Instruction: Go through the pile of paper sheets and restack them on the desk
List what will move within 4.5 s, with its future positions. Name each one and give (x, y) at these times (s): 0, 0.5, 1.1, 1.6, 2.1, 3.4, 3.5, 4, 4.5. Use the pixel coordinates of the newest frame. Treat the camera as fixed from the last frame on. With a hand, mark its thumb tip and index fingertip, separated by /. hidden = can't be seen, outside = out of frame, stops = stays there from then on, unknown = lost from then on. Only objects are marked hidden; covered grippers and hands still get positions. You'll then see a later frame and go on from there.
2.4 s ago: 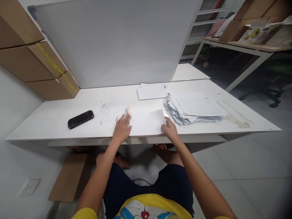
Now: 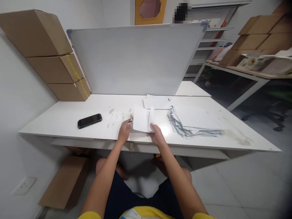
blank white paper sheets: (143, 120) (144, 123) (140, 117) (140, 121) (140, 121) (145, 120) (143, 121) (150, 132) (152, 128)
left hand: (128, 123)/(131, 119) (131, 125)/(131, 127) (129, 124)/(129, 119) (128, 120)/(128, 117) (129, 122)/(130, 120) (130, 126)/(131, 121) (127, 125)/(130, 121) (133, 127)/(134, 119) (140, 129)/(141, 121)
right hand: (151, 123)/(149, 122) (158, 116)/(155, 115) (151, 107)/(149, 106) (133, 130)/(129, 122) unknown

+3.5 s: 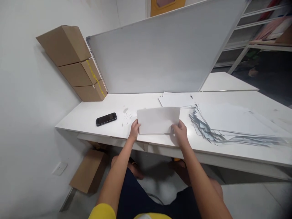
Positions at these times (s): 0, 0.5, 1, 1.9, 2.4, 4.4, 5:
blank white paper sheets: (158, 120) (166, 132) (169, 129) (236, 121) (232, 118) stops
left hand: (140, 124)/(144, 119) (147, 126)/(148, 118) (154, 129)/(156, 121) (151, 128)/(152, 120) (152, 128)/(149, 116) (153, 122)/(153, 120) (150, 123)/(153, 122)
right hand: (174, 128)/(172, 124) (183, 134)/(182, 128) (187, 132)/(186, 125) (271, 125)/(272, 120) (183, 110)/(181, 103) (176, 113)/(176, 111) (178, 113)/(180, 110)

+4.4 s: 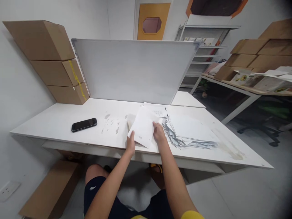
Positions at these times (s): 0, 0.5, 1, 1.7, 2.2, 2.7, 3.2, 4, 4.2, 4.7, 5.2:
white paper sheets: (143, 127) (142, 126) (132, 130) (122, 146) (117, 165) (137, 138) (133, 149) (147, 137) (147, 136) (168, 133) (192, 129)
white sheet with faint print: hidden hidden (146, 130) (136, 109) (111, 120) stops
left hand: (133, 130)/(133, 128) (131, 130)/(133, 129) (125, 132)/(124, 131) (108, 148)/(110, 149) (102, 157)/(105, 156) (119, 136)/(121, 132) (119, 150)/(119, 150) (132, 135)/(135, 129) (128, 136)/(135, 131) (125, 133)/(121, 122) (126, 132)/(120, 124)
right hand: (153, 122)/(153, 121) (155, 122)/(156, 120) (155, 122)/(157, 121) (144, 115)/(144, 114) (119, 137)/(116, 132) (153, 141)/(152, 139) (149, 148)/(148, 144) (161, 138)/(161, 132) (161, 138)/(161, 133) unknown

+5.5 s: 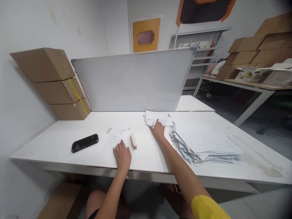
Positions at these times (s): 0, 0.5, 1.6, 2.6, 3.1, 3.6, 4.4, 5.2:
white sheet with faint print: (119, 139) (116, 151) (129, 178) hidden hidden hidden hidden hidden
white paper with black edge marks: (160, 120) (159, 122) (161, 194) (139, 148) (145, 147) (152, 160) stops
left hand: (126, 148)/(122, 141) (132, 162)/(127, 154) (117, 185)/(121, 176) (131, 149)/(130, 145) (133, 150)/(132, 145) (135, 144)/(133, 137) (135, 143)/(137, 143) (136, 143)/(138, 142)
right hand: (151, 126)/(157, 120) (150, 131)/(153, 125) (172, 171)/(170, 170) (162, 149)/(169, 133) (157, 147)/(158, 137) (167, 154)/(167, 155) (170, 156)/(168, 154) (171, 155)/(170, 155)

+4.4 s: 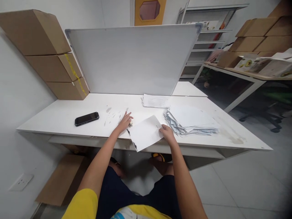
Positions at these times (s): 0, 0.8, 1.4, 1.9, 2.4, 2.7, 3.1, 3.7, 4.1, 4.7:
white paper with black edge marks: (146, 133) (146, 132) (147, 132) (148, 132) (147, 132) (147, 131) (148, 130) (175, 122) (193, 117) (193, 117)

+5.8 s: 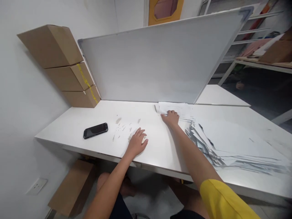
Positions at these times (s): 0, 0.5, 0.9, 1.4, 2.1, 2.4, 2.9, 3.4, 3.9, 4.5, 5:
printed form sheets: (172, 110) (154, 130) (166, 193) (156, 184) (153, 150) (160, 159) (161, 158) (162, 154) (162, 151) (225, 137) (229, 139)
left hand: (147, 140)/(148, 137) (149, 144)/(150, 138) (164, 210)/(162, 186) (144, 185)/(144, 182) (131, 152)/(126, 143) (136, 139)/(135, 130) (147, 139)/(150, 133) (144, 135)/(147, 130) (147, 137)/(148, 129) (145, 136)/(146, 130) (144, 136)/(146, 132)
right hand: (164, 115)/(168, 113) (166, 134)/(161, 126) outside/(164, 205) (182, 192)/(180, 186) (173, 163)/(170, 153) (185, 168)/(177, 156) (183, 164)/(178, 153) (188, 168)/(182, 155) (183, 162)/(177, 150) (254, 146)/(253, 136) (165, 112)/(167, 107)

